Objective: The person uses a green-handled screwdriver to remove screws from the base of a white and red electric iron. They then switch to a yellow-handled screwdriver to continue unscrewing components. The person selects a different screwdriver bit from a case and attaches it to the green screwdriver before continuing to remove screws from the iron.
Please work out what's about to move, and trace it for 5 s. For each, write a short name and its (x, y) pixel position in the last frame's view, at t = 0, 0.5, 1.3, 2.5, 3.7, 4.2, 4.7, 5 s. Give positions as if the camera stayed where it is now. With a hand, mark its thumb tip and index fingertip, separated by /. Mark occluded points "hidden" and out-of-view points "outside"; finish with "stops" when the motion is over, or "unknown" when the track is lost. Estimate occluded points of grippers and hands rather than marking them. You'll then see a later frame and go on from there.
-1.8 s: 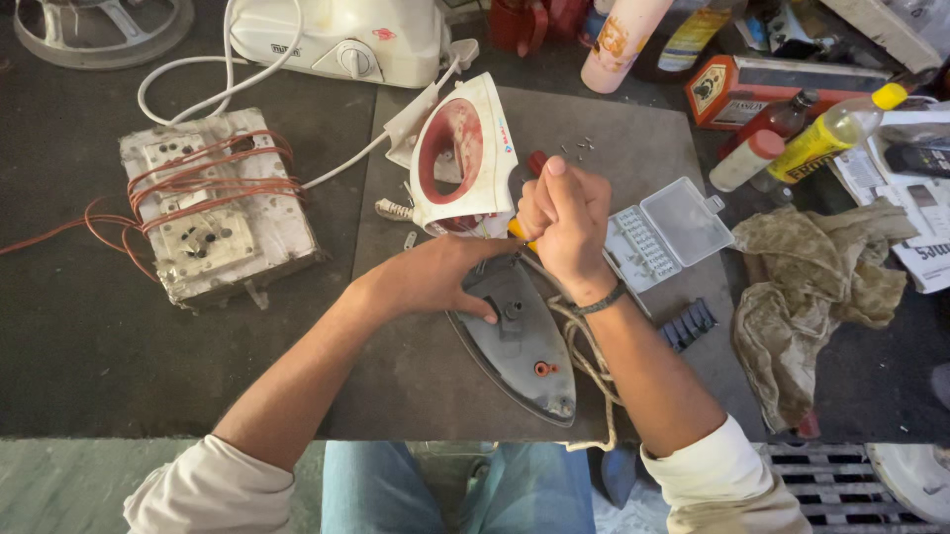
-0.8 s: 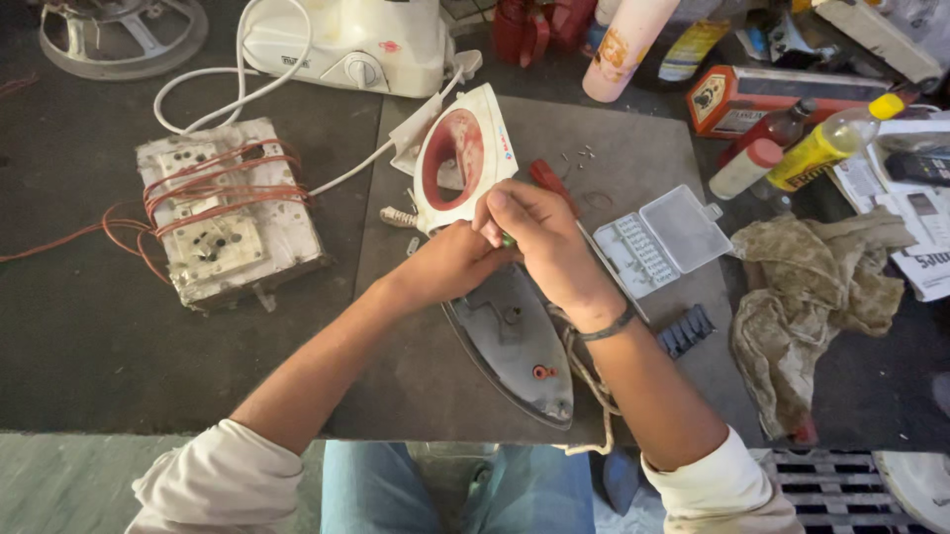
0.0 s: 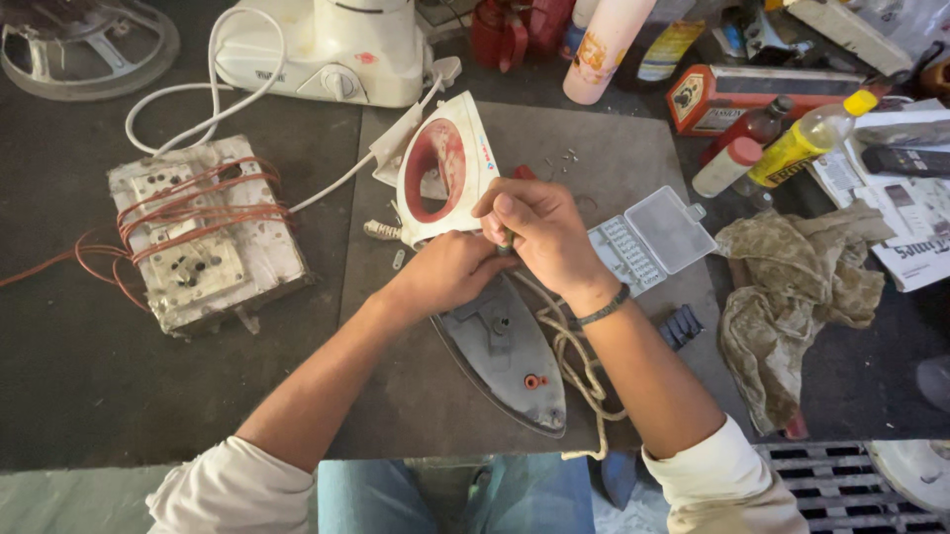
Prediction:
left hand: (509, 268)/(508, 253) (506, 275)/(517, 261) (501, 269)/(509, 258) (512, 269)/(506, 261) (507, 270)/(519, 263) (501, 278)/(515, 274) (505, 275)/(512, 261) (504, 273)/(509, 262)
right hand: (504, 204)/(481, 220) (513, 203)/(497, 242) (514, 193)/(520, 251) (514, 186)/(506, 219) (513, 220)/(508, 239) (497, 239)/(480, 250) (517, 209)/(513, 258) (522, 200)/(526, 249)

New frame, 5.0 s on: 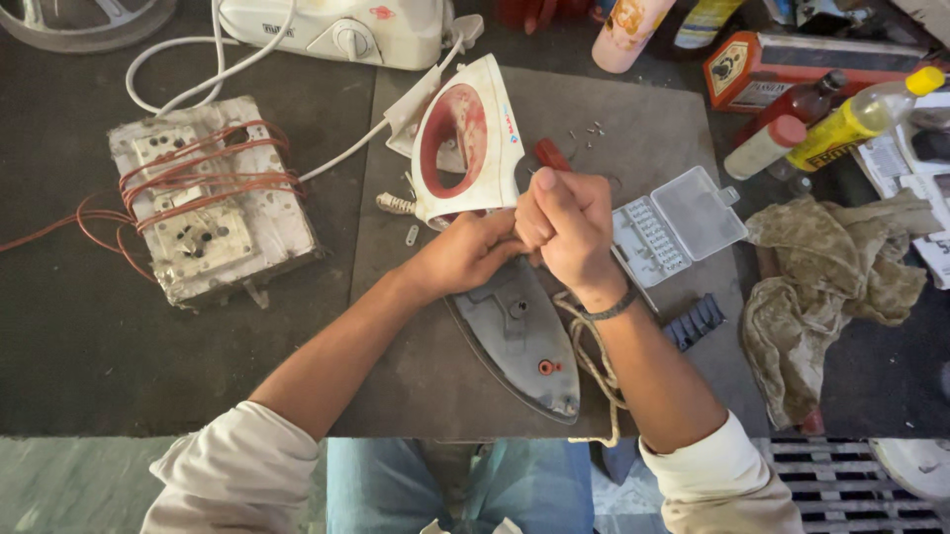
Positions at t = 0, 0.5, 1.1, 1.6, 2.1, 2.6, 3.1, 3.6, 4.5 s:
green-handled screwdriver: (537, 234) (542, 234) (537, 233) (552, 230) (583, 172) (593, 177) (593, 178) (594, 176) (564, 190)
left hand: (524, 251)/(531, 240) (525, 254)/(530, 241) (523, 250)/(522, 241) (522, 254)/(524, 242) (528, 247)/(552, 227) (533, 268)/(561, 229) (535, 265)/(560, 231) (525, 243)/(548, 217) (523, 249)/(541, 231)
right hand: (551, 173)/(552, 227) (557, 184)/(558, 230) (560, 152)/(566, 216) (580, 187)/(561, 231) (588, 147)/(579, 138) (611, 137)/(598, 133) (611, 136)/(596, 133) (610, 137)/(604, 137) (544, 193)/(558, 182)

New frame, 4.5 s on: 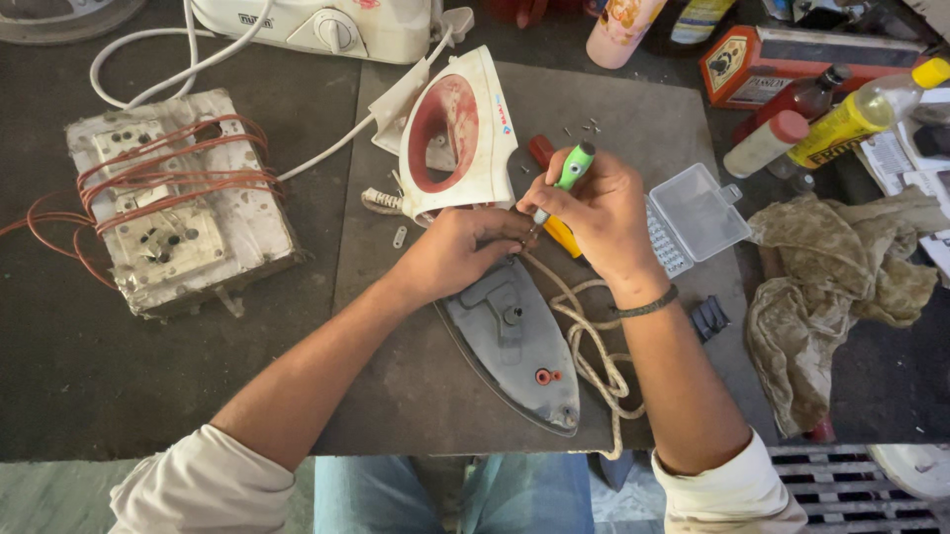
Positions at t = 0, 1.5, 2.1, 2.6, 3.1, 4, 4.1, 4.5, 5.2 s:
green-handled screwdriver: (558, 188) (544, 252) (544, 243) (557, 223) (556, 226) (545, 228) (543, 228) (541, 231) (531, 230)
left hand: (516, 249)/(534, 231) (508, 263)/(515, 258) (517, 262)/(526, 256) (517, 258)/(531, 245) (518, 255)/(525, 239) (516, 258)/(527, 248) (513, 258)/(526, 249) (513, 260)/(527, 253) (503, 260)/(517, 253)
right hand: (537, 191)/(551, 180) (583, 243)/(535, 235) (559, 183)/(556, 248) (572, 183)/(547, 224) (580, 179)/(557, 218) (561, 155)/(558, 218) (557, 155)/(557, 219) (561, 160)/(557, 222) (532, 173)/(540, 239)

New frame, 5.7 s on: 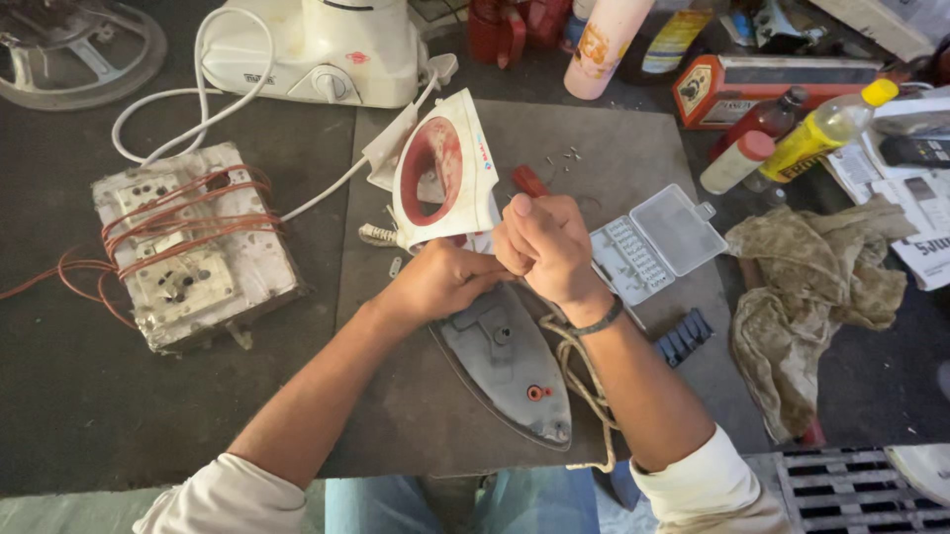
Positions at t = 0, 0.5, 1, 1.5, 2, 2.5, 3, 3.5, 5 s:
green-handled screwdriver: (522, 249) (545, 209) (566, 200) (570, 197) (570, 190) (606, 180) (529, 213) (559, 201) (638, 213)
left hand: (495, 284)/(512, 272) (511, 274)/(513, 257) (507, 263)/(516, 249) (504, 262)/(506, 263) (507, 261)/(502, 258) (503, 260)/(496, 267) (500, 255)/(503, 253) (507, 259)/(508, 239) (517, 265)/(520, 250)
right hand: (529, 198)/(545, 253) (542, 200)/(532, 233) (613, 144)/(583, 187) (623, 137)/(592, 176) (607, 144)/(576, 184) (655, 134)/(618, 168) (509, 250)/(518, 239) (537, 235)/(538, 226) (631, 228)/(644, 224)

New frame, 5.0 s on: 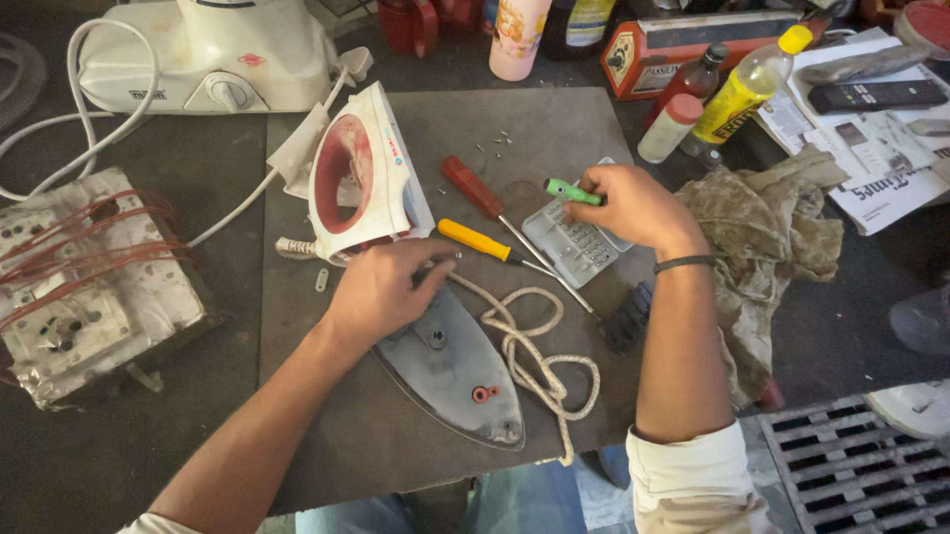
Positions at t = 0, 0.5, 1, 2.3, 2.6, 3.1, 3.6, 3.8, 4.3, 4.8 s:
green-handled screwdriver: (574, 194) (576, 187) (600, 213) (600, 225) (598, 229) (597, 226) (600, 224) (599, 211) (573, 192) (561, 197)
left hand: (450, 267)/(452, 250) (548, 292)/(558, 258) (520, 283)/(538, 253) stops
right hand: (569, 211)/(582, 205) (568, 210)/(574, 196) (601, 242)/(601, 227) (604, 255)/(606, 239) (607, 257)/(611, 245) (601, 259)/(607, 244) (603, 255)/(607, 238) (595, 235)/(611, 221) (561, 211)/(576, 198) (554, 218)/(568, 200)

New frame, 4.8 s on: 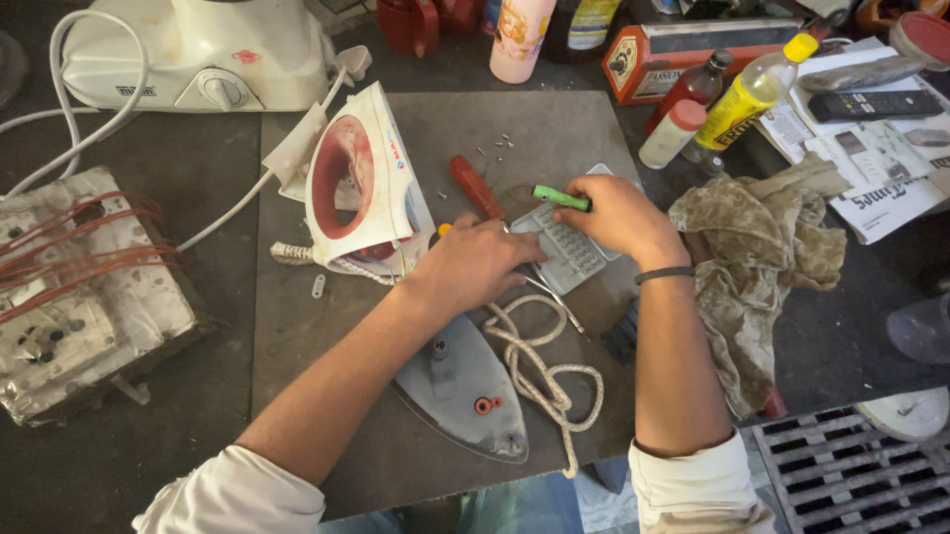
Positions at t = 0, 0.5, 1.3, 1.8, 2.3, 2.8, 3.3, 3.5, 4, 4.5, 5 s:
green-handled screwdriver: (563, 199) (562, 199) (573, 187) (571, 194) (582, 191) (580, 204) (574, 203) (576, 200) (578, 192) (561, 191) (566, 185)
small metal screwdriver bit: hidden hidden hidden hidden hidden hidden hidden hidden (563, 213) (537, 220) (539, 220)
left hand: (522, 286)/(541, 258) (522, 286)/(542, 256) (525, 285)/(543, 256) (521, 284)/(541, 258) (520, 285)/(542, 257) (522, 284)/(543, 258) (521, 285)/(542, 258) (521, 286)/(542, 259) (536, 273)/(541, 246) (531, 229)/(530, 219) (532, 226)/(538, 221)
right hand: (555, 220)/(570, 202) (557, 219)/(569, 205) (565, 203)/(575, 190) (564, 215)/(570, 196) (574, 211)/(577, 196) (576, 226)/(581, 210) (577, 225)/(580, 212) (576, 221)/(579, 206) (570, 217)/(577, 212) (546, 218)/(545, 217) (557, 207)/(546, 207)

